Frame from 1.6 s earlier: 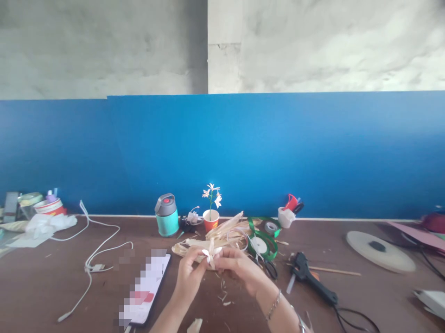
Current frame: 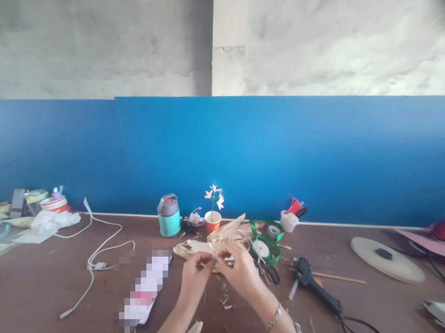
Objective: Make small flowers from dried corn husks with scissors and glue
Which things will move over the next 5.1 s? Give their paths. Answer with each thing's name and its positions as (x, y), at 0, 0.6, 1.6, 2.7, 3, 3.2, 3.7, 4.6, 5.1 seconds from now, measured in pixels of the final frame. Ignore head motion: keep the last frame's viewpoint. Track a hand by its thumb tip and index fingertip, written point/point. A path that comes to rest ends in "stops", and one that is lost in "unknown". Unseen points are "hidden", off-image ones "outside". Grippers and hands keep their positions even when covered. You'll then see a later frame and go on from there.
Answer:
left hand: (213, 258)/(215, 262) (215, 258)/(218, 259) (214, 260)/(216, 265) (207, 258)/(208, 261) (207, 260)/(208, 263) (206, 259)/(209, 261) (211, 262)/(215, 266) (206, 264)/(209, 266) (206, 262)/(208, 268)
right hand: (221, 258)/(219, 261) (223, 260)/(220, 262) (223, 261)/(218, 264) (217, 262)/(212, 264) (217, 270)/(211, 269) (225, 251)/(224, 261) (218, 262)/(224, 268) (215, 265)/(216, 271) (216, 264)/(221, 270)

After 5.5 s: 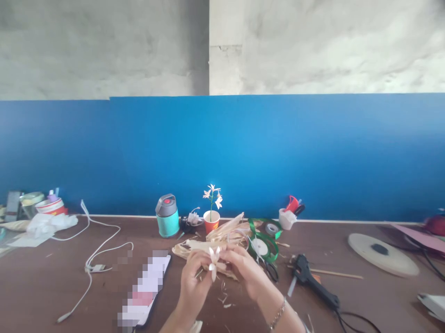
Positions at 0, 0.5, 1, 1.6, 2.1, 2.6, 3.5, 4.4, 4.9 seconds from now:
small white corn husk flower: (214, 260) (209, 255) (211, 252) (213, 253) (215, 255) (213, 254) stops
left hand: (214, 264)/(213, 271) (206, 258)/(206, 267) (210, 258)/(211, 264) (209, 261)/(214, 266) (212, 263)/(217, 267) (210, 262)/(215, 269) (211, 259)/(211, 264) (215, 255)/(216, 264) (213, 257)/(214, 260)
right hand: (219, 254)/(219, 256) (220, 255)/(221, 258) (219, 257)/(218, 265) (223, 259)/(221, 268) (226, 260)/(224, 268) (221, 262)/(219, 269) (219, 261)/(212, 262) (220, 257)/(214, 260) (221, 256)/(216, 259)

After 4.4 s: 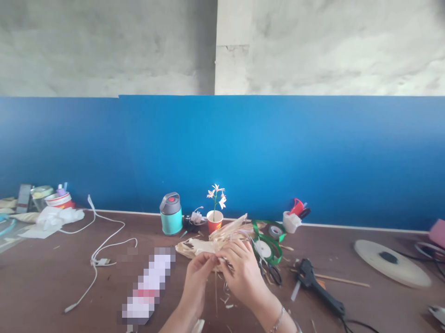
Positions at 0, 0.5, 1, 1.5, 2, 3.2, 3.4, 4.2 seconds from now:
right hand: (223, 257)/(218, 261) (224, 257)/(219, 259) (223, 259)/(219, 264) (229, 256)/(225, 254) (221, 263)/(224, 266) stops

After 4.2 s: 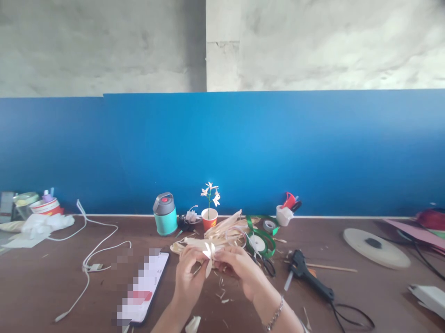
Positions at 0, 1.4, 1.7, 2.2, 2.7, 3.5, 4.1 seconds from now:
right hand: (215, 256)/(216, 264) (213, 260)/(214, 265) (211, 260)/(215, 267) (215, 256)/(219, 265) (214, 258)/(216, 266) (222, 245)/(224, 257) (312, 278)/(306, 269)

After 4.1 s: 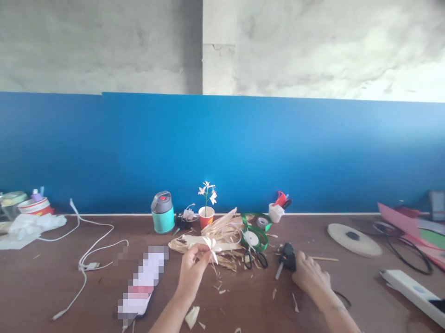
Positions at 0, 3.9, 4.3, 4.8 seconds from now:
black hot glue gun: (290, 260) hidden (278, 257) (283, 262)

